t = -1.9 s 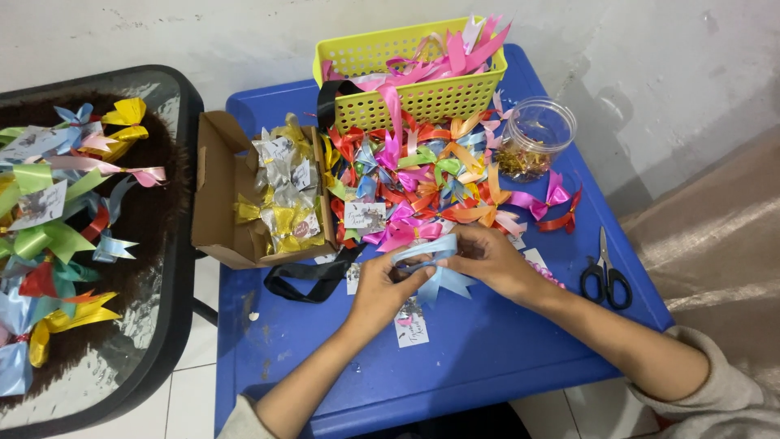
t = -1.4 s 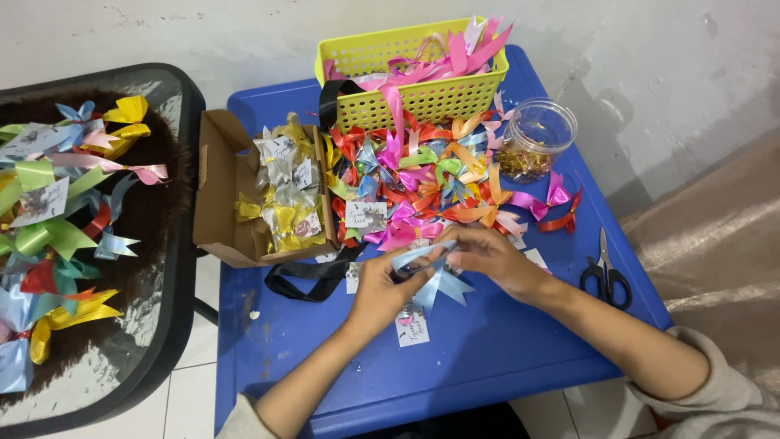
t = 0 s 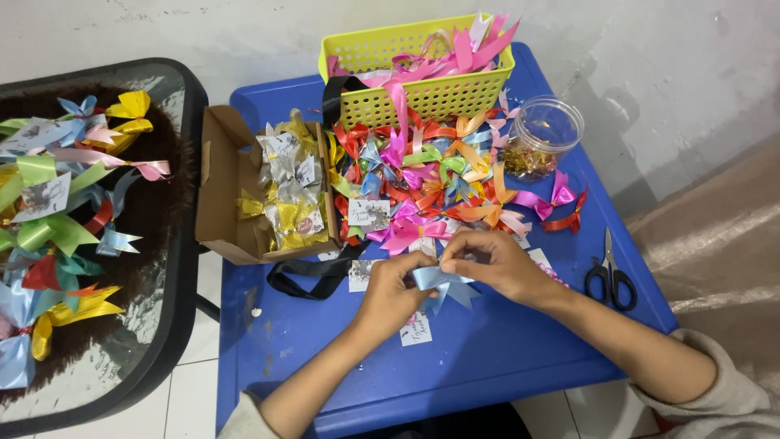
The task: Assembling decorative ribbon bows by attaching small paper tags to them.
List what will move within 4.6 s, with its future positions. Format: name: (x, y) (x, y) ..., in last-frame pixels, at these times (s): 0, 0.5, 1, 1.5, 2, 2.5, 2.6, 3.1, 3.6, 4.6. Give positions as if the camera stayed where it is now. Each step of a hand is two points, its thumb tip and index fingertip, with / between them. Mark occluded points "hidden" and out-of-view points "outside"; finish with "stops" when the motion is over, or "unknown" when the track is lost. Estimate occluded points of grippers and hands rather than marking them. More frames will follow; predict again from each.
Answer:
light blue ribbon bow: (441, 282) (436, 286) (436, 284) (439, 286) (446, 277) (447, 284) (447, 284) (440, 265) stops
left hand: (436, 284)/(439, 276) (435, 282)/(445, 274) (444, 294)/(447, 273) (444, 279)/(449, 271) (437, 279)/(444, 272) (444, 280)/(449, 276) (443, 280)/(449, 277) (435, 268)/(439, 263) stops
right hand: (442, 267)/(444, 269) (443, 277)/(444, 272) (445, 270)/(446, 264) (444, 271)/(445, 265) (442, 272)/(444, 262) (443, 274)/(444, 267) (441, 273)/(442, 266) (439, 280)/(431, 249) (437, 283)/(426, 237) (443, 262)/(442, 256)

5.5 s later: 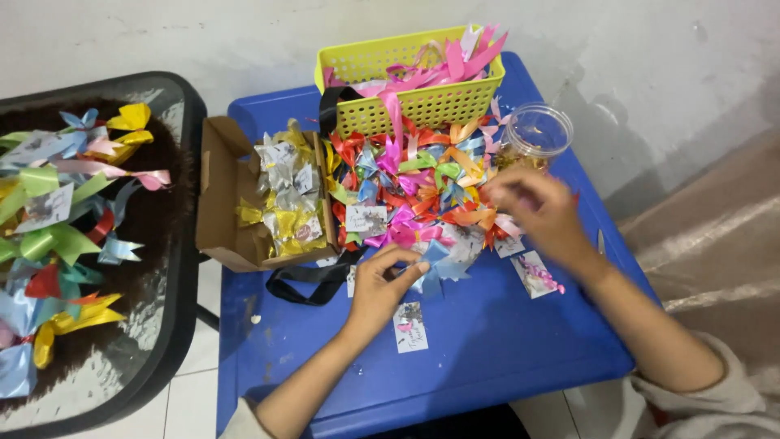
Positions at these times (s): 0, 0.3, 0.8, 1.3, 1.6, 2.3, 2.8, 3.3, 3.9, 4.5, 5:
light blue ribbon bow: (438, 265) (439, 267) (438, 266) (438, 266) (437, 266) (443, 270) (431, 261) (429, 253) (434, 267) (406, 242) (400, 241)
left hand: (428, 266)/(425, 263) (429, 267)/(427, 265) (429, 266)/(426, 263) (428, 266)/(425, 263) (429, 267)/(425, 263) (433, 271)/(431, 266) (424, 260)/(422, 256) (418, 253)/(416, 249) (422, 260)/(421, 258) (393, 241)/(392, 236) (387, 239)/(385, 233)
right hand: (487, 193)/(483, 190) (541, 95)/(527, 104) (531, 142)/(527, 142) (531, 156)/(535, 148) (532, 144)/(538, 146) (505, 162)/(494, 155) (432, 261)/(428, 257) (429, 255)/(428, 251) (431, 260)/(417, 260) (429, 263)/(429, 265) (429, 256)/(418, 258)

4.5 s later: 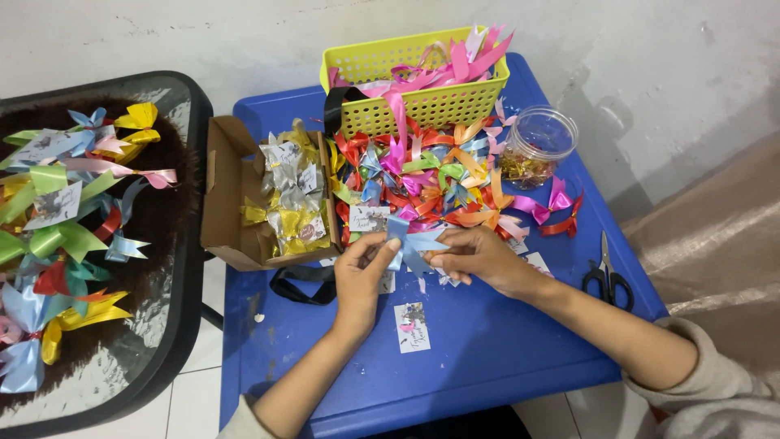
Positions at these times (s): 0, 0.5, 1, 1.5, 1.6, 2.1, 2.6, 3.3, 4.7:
light blue ribbon bow: (409, 243) (404, 242) (423, 253) (423, 253) (424, 254) (425, 253) (425, 255) (424, 252) (430, 263)
left hand: (397, 242)/(395, 237) (391, 240)/(389, 234) (413, 251)/(409, 242) (415, 252)/(412, 244) (414, 252)/(413, 243) (415, 252)/(412, 244) (422, 259)/(419, 247) (413, 252)/(413, 242) (422, 259)/(422, 246)
right hand: (432, 265)/(432, 266) (432, 257)/(421, 259) (431, 263)/(422, 250) (424, 263)/(427, 263) (426, 262)/(425, 260) (427, 261)/(426, 259) stops

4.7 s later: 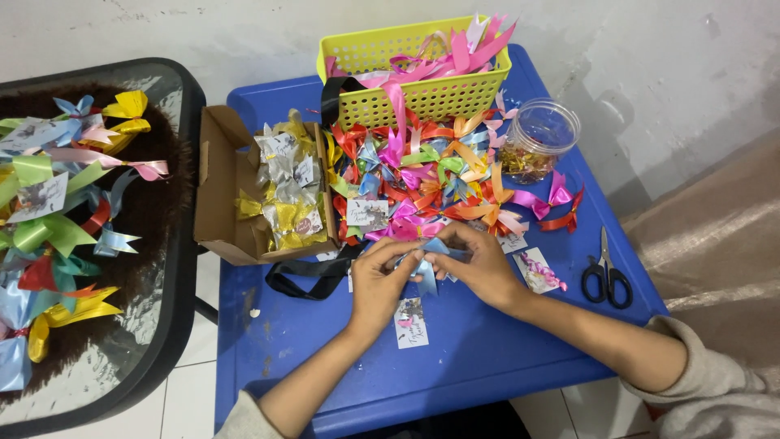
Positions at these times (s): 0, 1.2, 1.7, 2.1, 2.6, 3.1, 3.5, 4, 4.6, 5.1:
left hand: (422, 254)/(422, 241) (417, 247)/(418, 244) (423, 254)/(424, 254) (423, 256)/(424, 258) (423, 254)/(424, 255) (422, 253)/(422, 253) (422, 256)/(423, 257) (424, 256)/(424, 259) (426, 255)/(424, 247) (425, 257)/(425, 250)

